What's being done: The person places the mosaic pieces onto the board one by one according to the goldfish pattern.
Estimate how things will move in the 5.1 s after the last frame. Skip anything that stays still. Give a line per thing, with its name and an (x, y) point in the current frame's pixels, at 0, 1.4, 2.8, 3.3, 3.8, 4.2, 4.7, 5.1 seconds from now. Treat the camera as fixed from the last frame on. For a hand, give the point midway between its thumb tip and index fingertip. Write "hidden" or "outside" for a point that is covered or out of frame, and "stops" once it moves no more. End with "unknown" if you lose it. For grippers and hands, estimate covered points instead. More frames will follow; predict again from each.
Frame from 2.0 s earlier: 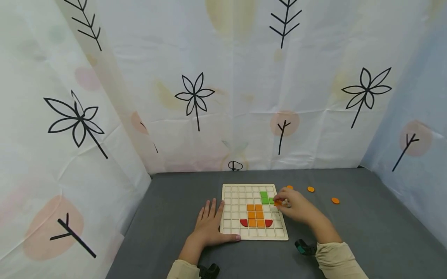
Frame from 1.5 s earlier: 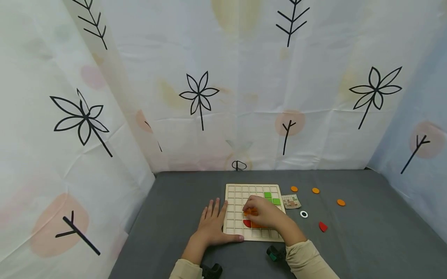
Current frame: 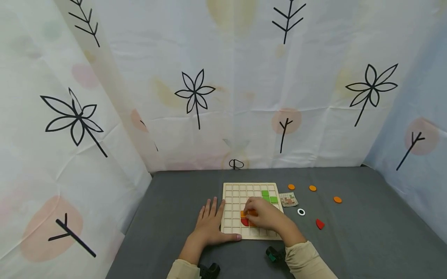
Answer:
right hand: (244, 217) (297, 218) (292, 212) (292, 215) (292, 216) (281, 212) (245, 214) (243, 216)

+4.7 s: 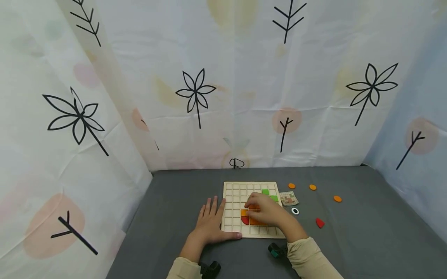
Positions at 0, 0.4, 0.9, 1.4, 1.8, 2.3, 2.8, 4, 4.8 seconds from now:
black and white eye piece: (295, 211) (295, 211) (295, 211) (295, 211) (295, 211) (295, 211) (295, 211) (295, 211) (283, 206)
right hand: (245, 213) (243, 215) (243, 215) (243, 215) (242, 211) (242, 208) (245, 207) (292, 213) (281, 208)

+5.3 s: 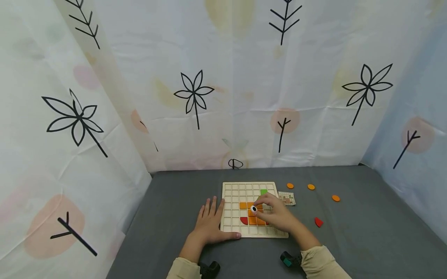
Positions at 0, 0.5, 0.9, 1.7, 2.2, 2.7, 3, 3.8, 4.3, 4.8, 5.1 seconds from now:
black and white eye piece: (254, 208) (244, 212) stops
right hand: (252, 211) (241, 215) (242, 215) (250, 207) (280, 201) (309, 213) (318, 222) (317, 226) (315, 224) stops

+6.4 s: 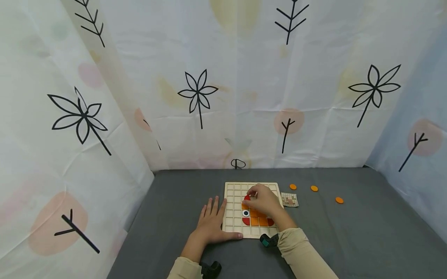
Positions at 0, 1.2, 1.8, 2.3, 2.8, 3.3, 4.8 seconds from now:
orange round tile: (293, 187) (293, 187) (293, 187) (293, 187) (293, 187) (293, 187) (237, 221)
right hand: (244, 200) (245, 202) (250, 198) (286, 186) (290, 191) (290, 190) (235, 226)

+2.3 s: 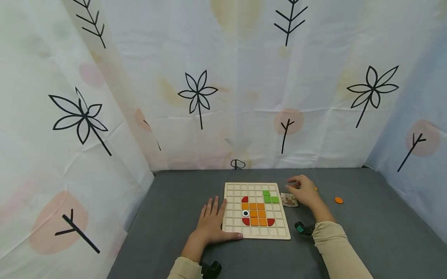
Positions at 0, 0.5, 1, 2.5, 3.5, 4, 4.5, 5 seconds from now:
orange round tile: (292, 187) (292, 187) (292, 188) (236, 221) stops
right hand: (286, 186) (290, 192) (289, 191) (235, 226) (247, 211) (292, 191) (308, 189) (310, 192)

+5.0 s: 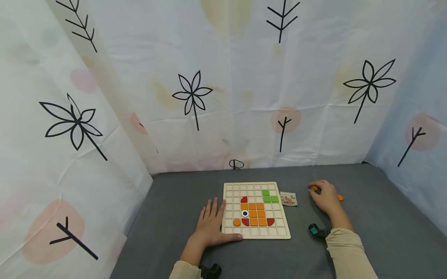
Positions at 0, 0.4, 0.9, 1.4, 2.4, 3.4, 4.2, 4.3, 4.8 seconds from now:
orange round tile: (314, 188) (314, 190) (291, 185) (238, 208) (229, 215) stops
right hand: (309, 190) (311, 191) (288, 188) (235, 211) (226, 219) (234, 209) (329, 189) (339, 192) (344, 201)

